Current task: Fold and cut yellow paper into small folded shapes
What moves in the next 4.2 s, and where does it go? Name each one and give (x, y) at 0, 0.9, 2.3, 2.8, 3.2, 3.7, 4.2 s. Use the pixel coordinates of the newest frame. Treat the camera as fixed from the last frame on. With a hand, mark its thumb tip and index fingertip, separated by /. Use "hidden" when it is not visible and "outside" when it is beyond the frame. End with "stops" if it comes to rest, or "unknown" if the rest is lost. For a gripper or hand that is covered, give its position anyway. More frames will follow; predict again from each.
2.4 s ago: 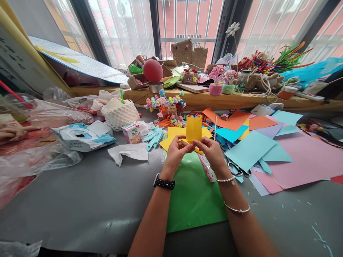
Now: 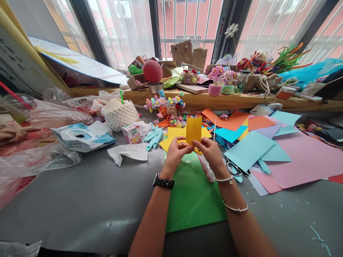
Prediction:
folded yellow paper piece: (193, 133) (193, 136) (193, 152) (192, 152) (191, 152) (190, 152) (188, 153)
left hand: (196, 147)/(186, 140) (197, 150)/(188, 141) (190, 143)/(190, 147) (189, 141)/(189, 145) (188, 141)/(187, 147) stops
right hand: (195, 141)/(196, 146) (198, 138)/(196, 143) (197, 140)/(196, 137) (196, 142)/(190, 140) (196, 142)/(190, 141) (196, 142)/(191, 140) (194, 144)/(188, 142)

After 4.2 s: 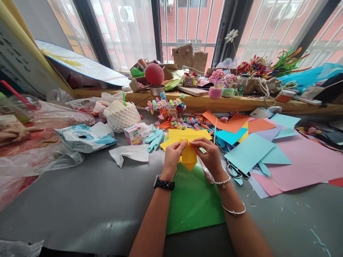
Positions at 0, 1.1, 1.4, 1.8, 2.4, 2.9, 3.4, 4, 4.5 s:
left hand: (188, 143)/(187, 148) (190, 145)/(189, 142) (189, 145)/(185, 138) (193, 148)/(188, 140) (195, 150)/(190, 142) (195, 149)/(189, 142) (194, 149)/(188, 142) (193, 147)/(186, 142) (190, 145)/(182, 140)
right hand: (194, 146)/(189, 144) (194, 147)/(188, 144) (194, 146)/(187, 145) (196, 142)/(193, 143) (195, 145)/(193, 148) (195, 145)/(194, 147) stops

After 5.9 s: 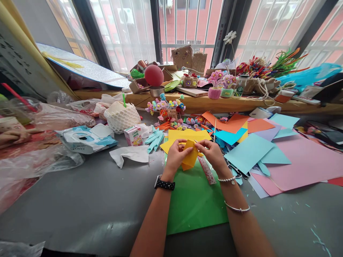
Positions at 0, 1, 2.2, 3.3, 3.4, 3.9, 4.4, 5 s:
folded yellow paper piece: (190, 154) (190, 155) (187, 136) (187, 137) (188, 138) (189, 138) stops
left hand: (194, 148)/(186, 142) (195, 149)/(189, 143) (187, 143)/(177, 136) (187, 143)/(179, 136) (188, 144)/(180, 136) (191, 145)/(183, 137) stops

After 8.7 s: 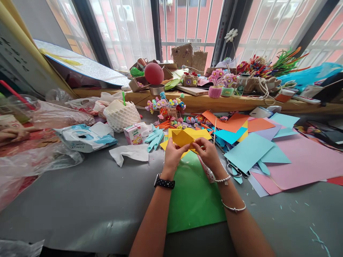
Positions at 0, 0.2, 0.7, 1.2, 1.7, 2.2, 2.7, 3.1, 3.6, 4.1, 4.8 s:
folded yellow paper piece: (183, 138) (183, 138) (185, 140) (186, 140) (186, 141) (190, 143) (192, 144) (192, 147) stops
left hand: (192, 145)/(182, 138) (192, 145)/(182, 138) (193, 147)/(184, 138) (194, 147)/(185, 139) (187, 140)/(179, 136) (182, 140)/(179, 137) (186, 142)/(184, 140) (188, 144)/(188, 139) (187, 145)/(187, 142) (187, 142)/(188, 144) (189, 145)/(188, 144)
right hand: (194, 143)/(194, 147) (194, 143)/(194, 147) (196, 142)/(196, 146) (195, 142)/(196, 147) (195, 143)/(195, 147) (198, 142)/(199, 143) (201, 143)/(200, 142) (198, 145)/(196, 142) (201, 146)/(196, 142) (200, 147)/(195, 144) (196, 145)/(193, 146)

